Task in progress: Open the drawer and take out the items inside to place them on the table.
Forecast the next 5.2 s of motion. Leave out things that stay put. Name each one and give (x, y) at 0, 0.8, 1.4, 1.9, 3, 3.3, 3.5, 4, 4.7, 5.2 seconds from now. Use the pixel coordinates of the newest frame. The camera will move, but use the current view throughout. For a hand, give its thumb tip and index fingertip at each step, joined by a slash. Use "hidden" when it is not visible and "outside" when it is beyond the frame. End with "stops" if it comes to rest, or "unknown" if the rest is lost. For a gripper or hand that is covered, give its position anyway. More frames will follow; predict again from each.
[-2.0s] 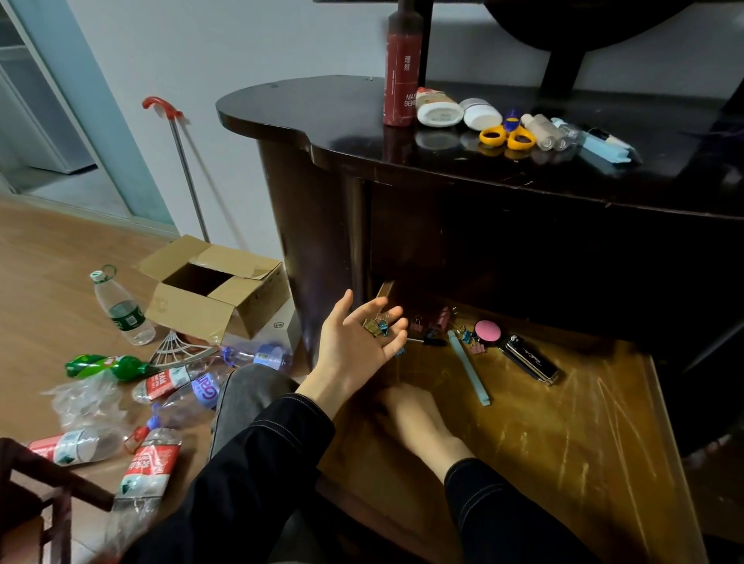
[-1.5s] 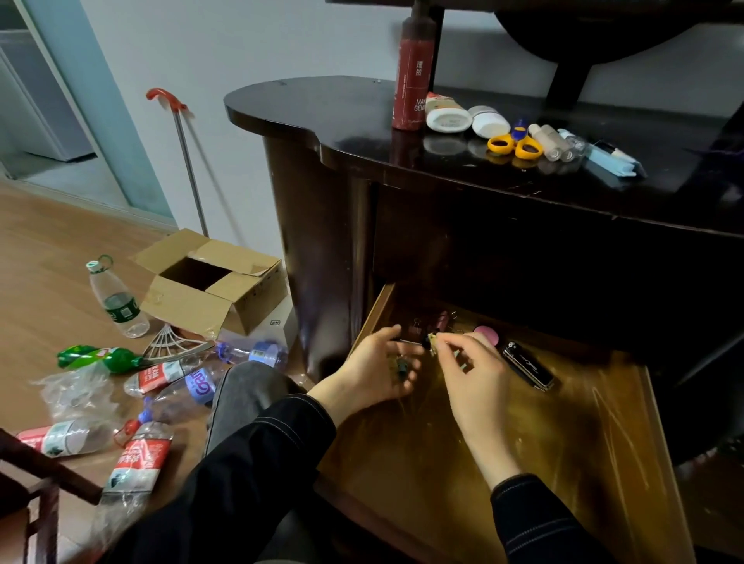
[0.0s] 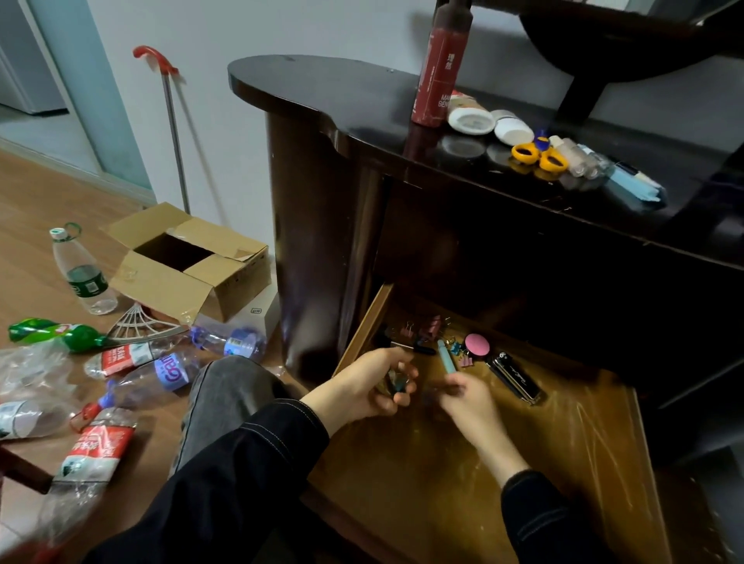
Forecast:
bunch of small colored binder clips: (396, 381) (394, 383) (396, 379) (416, 377) (431, 183) (435, 129) (435, 125) (432, 129) stops
small pink binder clip: (465, 362) (467, 361) (494, 359) (535, 355) (462, 145) stops
left hand: (411, 358)/(414, 376) (415, 369)/(410, 381) (413, 365)/(409, 375) (449, 341)/(440, 365) (450, 122)/(462, 119) (459, 142)/(465, 108) (448, 141)/(465, 106) (418, 136)/(434, 113) (411, 298)/(434, 292) (429, 388)/(437, 391)
right hand: (434, 392)/(428, 383) (471, 374)/(471, 356) (472, 390)/(468, 381) (536, 351)/(531, 349) (499, 119)/(483, 116) (500, 121)/(488, 120) (498, 122)/(486, 122) (492, 138)/(482, 135) (534, 285)/(521, 276) (467, 404)/(479, 391)

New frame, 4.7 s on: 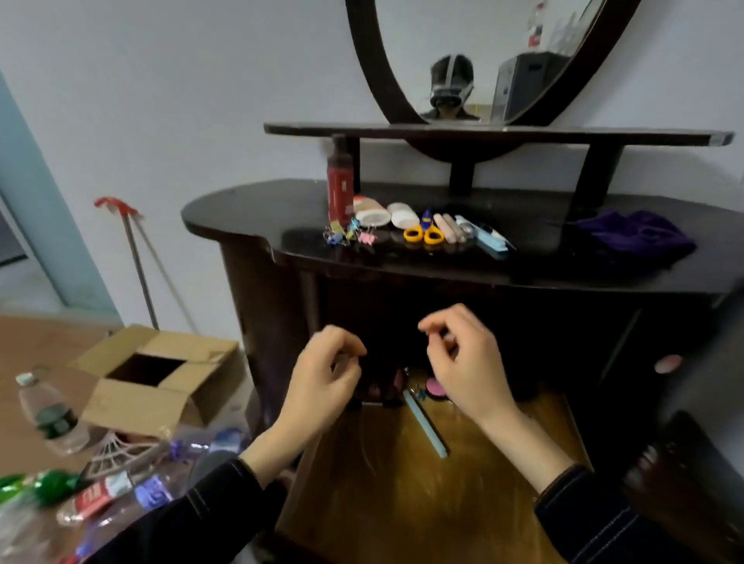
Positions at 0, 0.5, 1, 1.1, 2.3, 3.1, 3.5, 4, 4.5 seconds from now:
light teal pen: (425, 423) (425, 423) (416, 422) (405, 426) (411, 425) (455, 225) (461, 212) (466, 207) (478, 205)
black and silver stapler: (475, 407) (475, 407) (475, 407) (475, 407) (474, 428) (563, 227) (539, 215) (513, 228) (513, 228)
left hand: (349, 362)/(363, 353) (399, 437)/(407, 438) (412, 427)/(411, 440) (415, 426)/(407, 434) (419, 422)/(417, 427) (466, 218)/(469, 217) (467, 212)/(474, 209) (476, 203)/(482, 215) (490, 201)/(488, 217)
right hand: (431, 331)/(420, 326) (437, 443)/(445, 429) (429, 450)/(436, 458) (420, 459)/(430, 464) (470, 435)/(474, 439) (569, 230)/(564, 249) (539, 213)/(560, 223) (548, 205)/(543, 217) (495, 222)/(491, 224)

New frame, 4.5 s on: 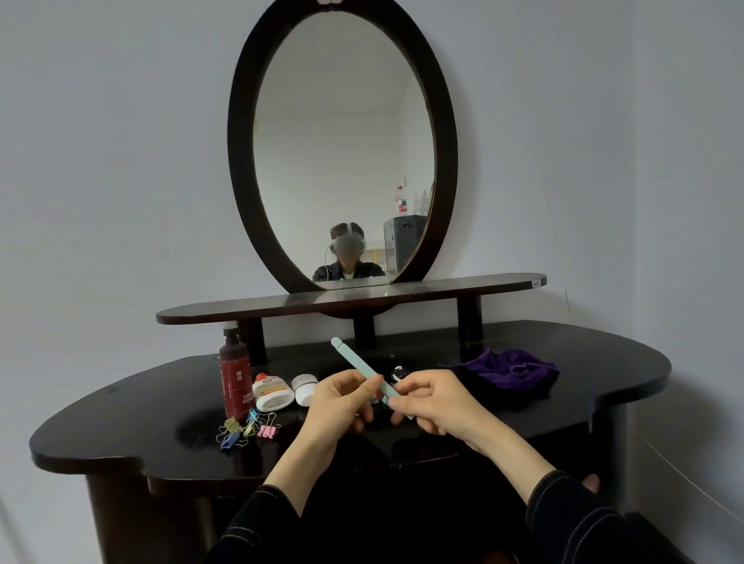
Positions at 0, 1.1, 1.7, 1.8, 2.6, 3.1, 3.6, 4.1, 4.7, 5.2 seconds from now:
light teal pen: (372, 376) (445, 397) stops
left hand: (380, 374)/(384, 387) (355, 413)/(369, 409) outside outside outside outside outside outside outside outside
right hand: (388, 394)/(387, 394) (457, 377)/(453, 385) outside outside outside outside outside outside outside outside

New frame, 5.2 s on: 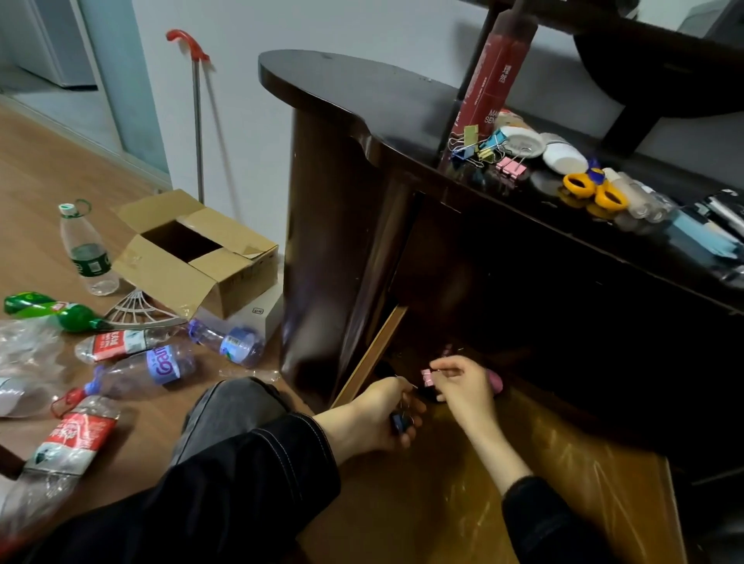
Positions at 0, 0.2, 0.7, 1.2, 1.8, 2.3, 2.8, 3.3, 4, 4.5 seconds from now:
small teal binder clip: (400, 422) (401, 426) hidden hidden hidden hidden hidden hidden (507, 157) (507, 157)
small pink binder clip: (428, 377) (427, 403) (404, 413) (403, 407) hidden hidden hidden hidden hidden hidden
blue binder clip: hidden hidden hidden hidden (601, 284) (569, 197) stops
left hand: (406, 389)/(420, 411) (403, 384)/(417, 408) (415, 392)/(413, 411) (410, 384)/(410, 402) (498, 281)/(473, 315) (564, 142)/(557, 136) (542, 174)/(557, 141) (537, 181)/(550, 137) (409, 417)/(427, 379) (405, 418)/(422, 392)
right hand: (435, 374)/(431, 364) (434, 401)/(438, 386) (419, 363)/(417, 354) (418, 365)/(409, 357) (613, 280)/(619, 263) (587, 186)/(578, 179) (591, 181)/(592, 172) (666, 178)/(659, 167) (493, 424)/(483, 423) (487, 387)/(490, 373)

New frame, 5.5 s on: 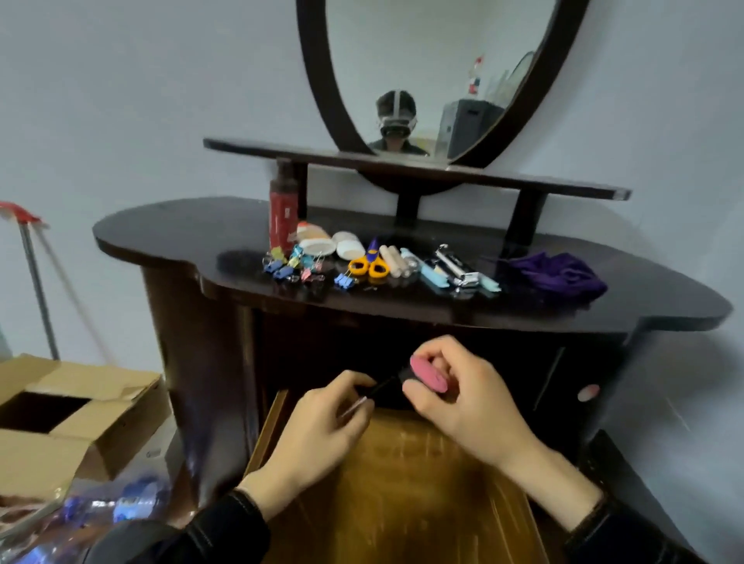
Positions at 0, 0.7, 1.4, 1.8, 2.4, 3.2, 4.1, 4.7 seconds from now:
round black container with pink top: (427, 374) (437, 288) (437, 288) (419, 274) (412, 276) stops
small black-handled screwdriver: (370, 394) (408, 270) (468, 255) (509, 254) hidden hidden (478, 276) (485, 275)
large pink binder clip: (341, 414) (341, 414) (341, 414) (341, 414) (346, 414) (351, 414) (352, 472) (460, 334)
left hand: (374, 401)/(378, 384) (391, 289)/(403, 275) (458, 290)/(441, 250) (435, 280)/(425, 272) (375, 362)/(383, 360) (349, 437)/(351, 406) (342, 459)/(352, 466) (437, 304)/(464, 308)
right hand: (405, 387)/(421, 370) (476, 239)/(456, 264) (489, 257)/(484, 259) (498, 269)/(501, 262) (500, 270)/(494, 271) (490, 268)/(476, 272) (481, 282)/(476, 266) (499, 270)/(498, 262)

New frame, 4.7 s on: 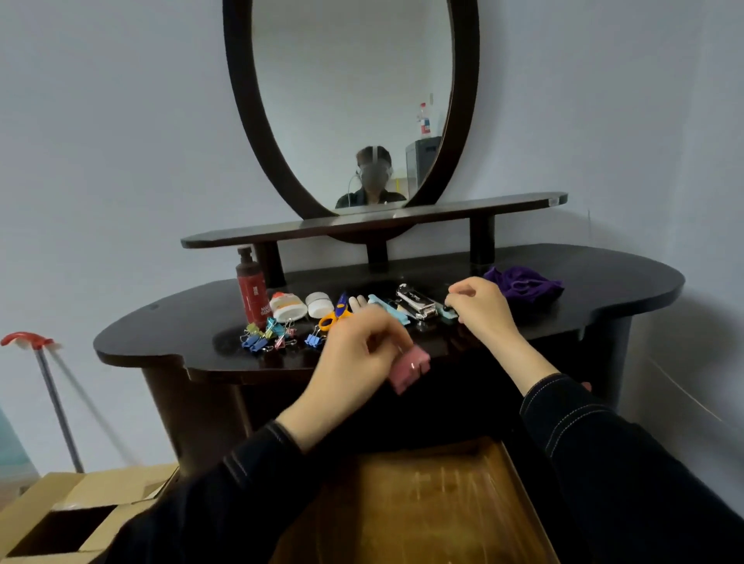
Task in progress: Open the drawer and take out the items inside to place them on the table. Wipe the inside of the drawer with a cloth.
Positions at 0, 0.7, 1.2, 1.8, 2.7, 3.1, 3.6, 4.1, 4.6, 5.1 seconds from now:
large pink binder clip: (408, 369) (432, 325) (425, 322) (422, 321) (422, 321) (422, 321) (422, 321) (422, 321) hidden hidden
purple cloth: (525, 285) (525, 285) (525, 285) (516, 274) (466, 478) (394, 515) (404, 514) (387, 529) (340, 472) hidden
left hand: (384, 346)/(404, 345) (424, 327)/(440, 317) (427, 328)/(428, 309) (403, 304)/(405, 300) (414, 444)/(444, 442) (357, 458)/(382, 447) outside/(379, 551) (317, 530)/(328, 523) (283, 489)/(275, 471) (282, 492)/(275, 474)
right hand: (448, 298)/(448, 290) (497, 283)/(486, 271) (533, 282)/(543, 261) (541, 231)/(537, 239) (522, 410)/(504, 401) (382, 551)/(395, 497) (407, 499)/(405, 472) (371, 531)/(372, 496) (347, 477)/(334, 455) (332, 472)/(326, 468)

